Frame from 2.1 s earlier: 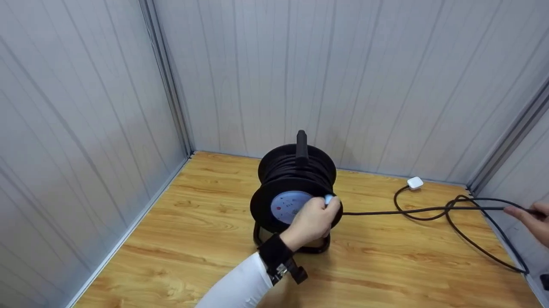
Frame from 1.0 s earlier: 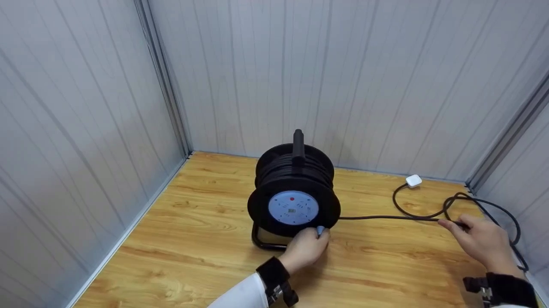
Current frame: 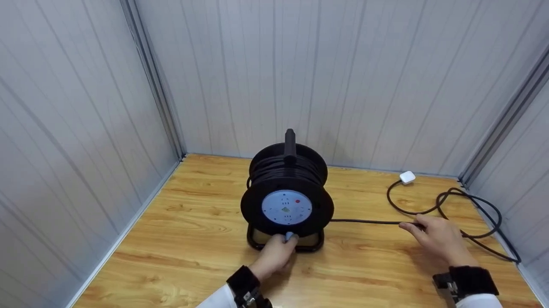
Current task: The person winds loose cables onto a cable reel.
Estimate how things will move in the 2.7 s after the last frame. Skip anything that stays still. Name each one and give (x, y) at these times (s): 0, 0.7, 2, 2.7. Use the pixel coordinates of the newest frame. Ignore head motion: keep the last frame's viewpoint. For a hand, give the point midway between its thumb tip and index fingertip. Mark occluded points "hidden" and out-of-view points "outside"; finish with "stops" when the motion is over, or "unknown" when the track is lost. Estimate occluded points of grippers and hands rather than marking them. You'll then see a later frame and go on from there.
left hand: (291, 243) (272, 240) (257, 230) unknown
right hand: (409, 228) (399, 228) (391, 230) unknown

